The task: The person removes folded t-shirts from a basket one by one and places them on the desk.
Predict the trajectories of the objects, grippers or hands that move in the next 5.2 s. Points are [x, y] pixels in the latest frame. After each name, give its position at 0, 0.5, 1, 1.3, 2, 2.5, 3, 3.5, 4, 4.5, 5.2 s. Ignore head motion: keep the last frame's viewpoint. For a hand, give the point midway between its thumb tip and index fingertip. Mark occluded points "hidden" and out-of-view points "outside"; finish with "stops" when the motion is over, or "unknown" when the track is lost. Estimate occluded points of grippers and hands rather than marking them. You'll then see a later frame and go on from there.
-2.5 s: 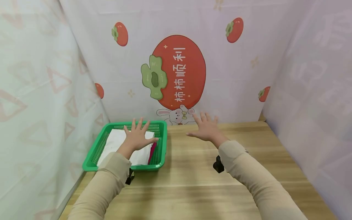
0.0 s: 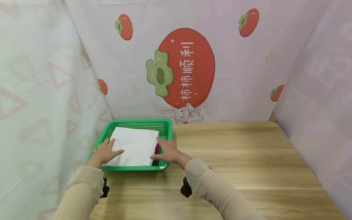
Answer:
plain white folded t-shirt: [132, 147] [132, 147] [133, 146] [133, 147] [133, 146] [133, 146] [134, 146] [133, 146] [133, 142] [135, 138] [147, 137]
left hand: [118, 145] [115, 148] [112, 152] [113, 150] [112, 146] [114, 148] [113, 150] [110, 146] [111, 141] [112, 136] [125, 134]
right hand: [153, 147] [154, 148] [150, 151] [148, 152] [147, 152] [147, 151] [147, 151] [147, 146] [150, 141] [151, 138] [165, 136]

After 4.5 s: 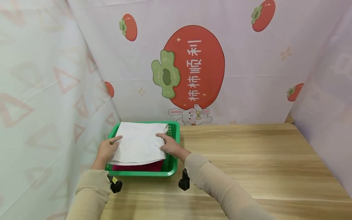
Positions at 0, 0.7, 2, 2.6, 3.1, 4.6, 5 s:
plain white folded t-shirt: [140, 143] [152, 142] [192, 139] [206, 143] [210, 146] [215, 148] [215, 147]
left hand: [118, 140] [130, 138] [170, 134] [185, 136] [190, 138] [194, 145] [193, 145]
right hand: [157, 142] [172, 141] [214, 140] [228, 143] [231, 145] [235, 150] [236, 151]

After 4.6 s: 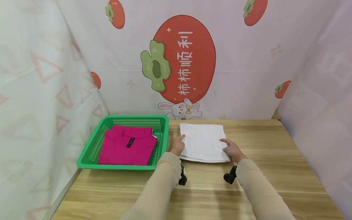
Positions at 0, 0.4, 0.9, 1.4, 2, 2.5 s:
left hand: [183, 140] [183, 140] [184, 135] [167, 132] [142, 137] [125, 142]
right hand: [223, 146] [224, 147] [229, 143] [207, 137] [175, 139] [160, 142]

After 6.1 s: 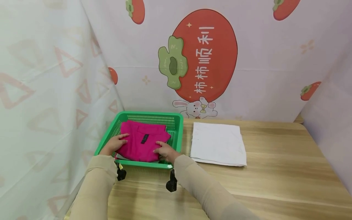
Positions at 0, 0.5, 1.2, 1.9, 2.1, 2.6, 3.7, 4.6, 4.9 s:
magenta folded t-shirt: [142, 142] [142, 140] [148, 133] [173, 131] [180, 131] [204, 137] [249, 147] [267, 161] [271, 160]
left hand: [127, 138] [125, 135] [129, 131] [153, 128] [161, 129] [185, 132] [231, 143] [247, 158] [251, 159]
right hand: [154, 148] [155, 145] [164, 136] [191, 136] [200, 136] [223, 143] [269, 155] [289, 169] [295, 169]

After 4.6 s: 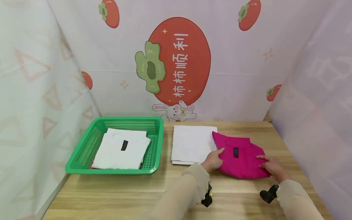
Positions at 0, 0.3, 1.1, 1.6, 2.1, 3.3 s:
magenta folded t-shirt: [240, 157] [244, 156] [253, 154] stops
right hand: [260, 163] [265, 162] [278, 160] unknown

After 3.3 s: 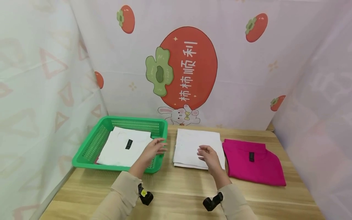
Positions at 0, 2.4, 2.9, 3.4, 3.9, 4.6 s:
left hand: [164, 141] [106, 153] [111, 148] stops
right hand: [200, 149] [139, 153] [140, 152] [139, 150] [138, 149] [137, 147]

